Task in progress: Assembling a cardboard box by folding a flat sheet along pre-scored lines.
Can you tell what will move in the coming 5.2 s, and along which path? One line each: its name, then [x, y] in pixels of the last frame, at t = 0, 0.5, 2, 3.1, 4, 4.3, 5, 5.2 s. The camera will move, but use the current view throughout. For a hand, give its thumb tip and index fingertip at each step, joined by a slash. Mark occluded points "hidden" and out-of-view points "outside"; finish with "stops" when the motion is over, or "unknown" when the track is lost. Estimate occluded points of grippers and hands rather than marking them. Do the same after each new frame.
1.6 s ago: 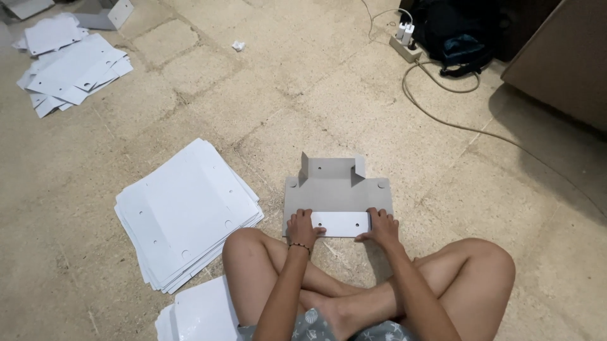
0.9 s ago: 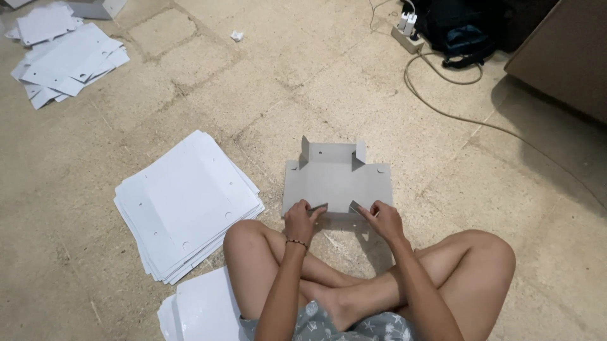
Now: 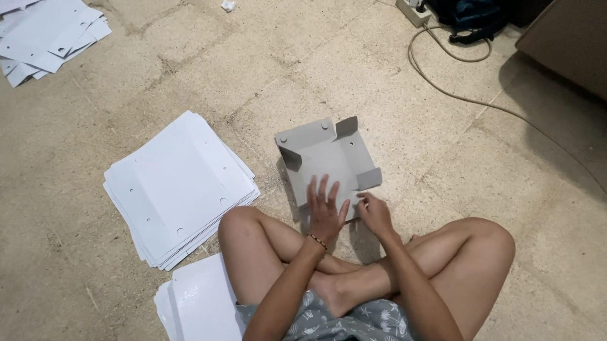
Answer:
gray cardboard box blank: [327, 168] [330, 161] [345, 176] [346, 176] [334, 176] [330, 168] stops
left hand: [349, 200]/[338, 182] [334, 209]/[330, 194] [316, 203]/[323, 206] [328, 192]/[312, 196] [361, 210]/[356, 200] [355, 202]/[352, 192] [356, 202]/[356, 188] [357, 202]/[357, 189]
right hand: [361, 204]/[358, 197] [362, 209]/[362, 197] [374, 211]/[368, 207] [366, 198]/[380, 203] [380, 205]/[380, 208] [371, 194]/[377, 189] [365, 195]/[372, 191] [364, 194]/[372, 191]

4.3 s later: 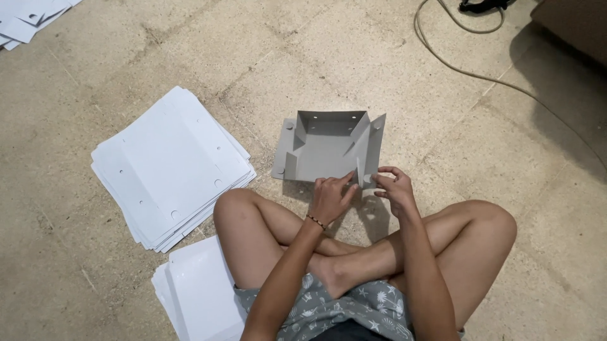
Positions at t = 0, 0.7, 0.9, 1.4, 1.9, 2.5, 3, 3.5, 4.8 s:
right hand: [372, 177]/[379, 171] [367, 177]/[374, 173] [365, 176]/[374, 173] [361, 178]/[374, 175] stops

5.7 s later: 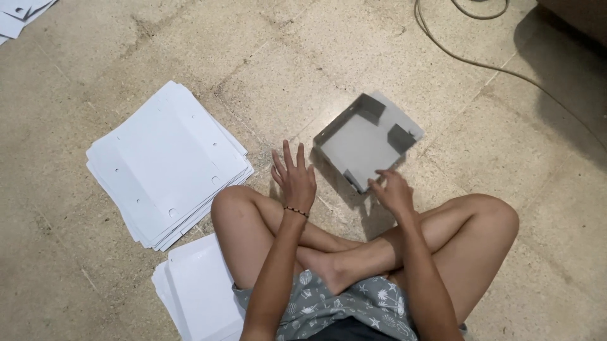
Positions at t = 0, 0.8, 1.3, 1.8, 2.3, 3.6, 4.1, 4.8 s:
gray cardboard box blank: [366, 142] [364, 152] [353, 149] [350, 141] [356, 149] [316, 173] stops
left hand: [311, 168]/[301, 146] [326, 176]/[315, 157] [320, 175]/[321, 165] [324, 183]/[334, 175] [344, 184]/[362, 172] [359, 167]/[349, 152] [356, 172]/[360, 156] [359, 172]/[364, 157]
right hand: [370, 182]/[377, 174] [404, 162]/[422, 165] [400, 160]/[419, 159] [402, 155]/[419, 149] [385, 174]/[415, 158] [366, 170]/[368, 164] stops

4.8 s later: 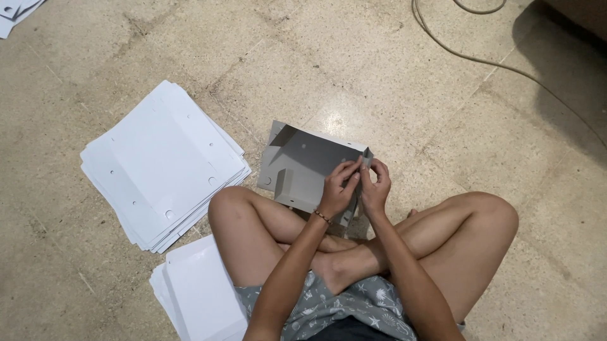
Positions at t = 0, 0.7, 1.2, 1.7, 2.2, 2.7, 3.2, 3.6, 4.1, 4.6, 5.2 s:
gray cardboard box blank: [312, 170] [319, 156] [332, 146] [324, 140] [325, 152] [326, 161] [333, 174] [319, 151] [305, 151] stops
left hand: [356, 173]/[361, 157] [363, 179]/[378, 164] [327, 189]/[335, 188] [295, 177]/[279, 153] [290, 174]/[282, 147] [319, 197]/[326, 197] [315, 202]/[320, 204] [324, 195]/[312, 180] [337, 177]/[329, 173] [338, 181]/[338, 169] [338, 183]/[339, 166]
right hand: [363, 166]/[363, 163] [371, 183]/[374, 168] [390, 166]/[411, 159] [355, 169]/[374, 151] [348, 186]/[347, 183] [355, 191]/[355, 182] [376, 166]/[377, 169] [372, 169]/[391, 169] [353, 180]/[353, 174] [345, 173]/[346, 174] [346, 175]/[351, 179]

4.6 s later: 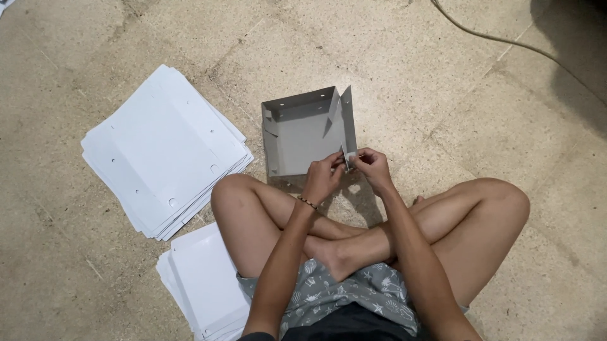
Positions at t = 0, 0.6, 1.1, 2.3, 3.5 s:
gray cardboard box blank: [306, 134] [307, 133] [307, 135] [312, 151] [327, 167]
left hand: [342, 166]/[341, 153] [341, 168]/[343, 150] [344, 171]/[344, 154] [353, 188]/[348, 174] [358, 130]/[360, 132]
right hand: [349, 157]/[350, 158] [350, 159]/[355, 164] [348, 164]/[354, 168] [356, 155]/[360, 179] [372, 152]/[372, 144]

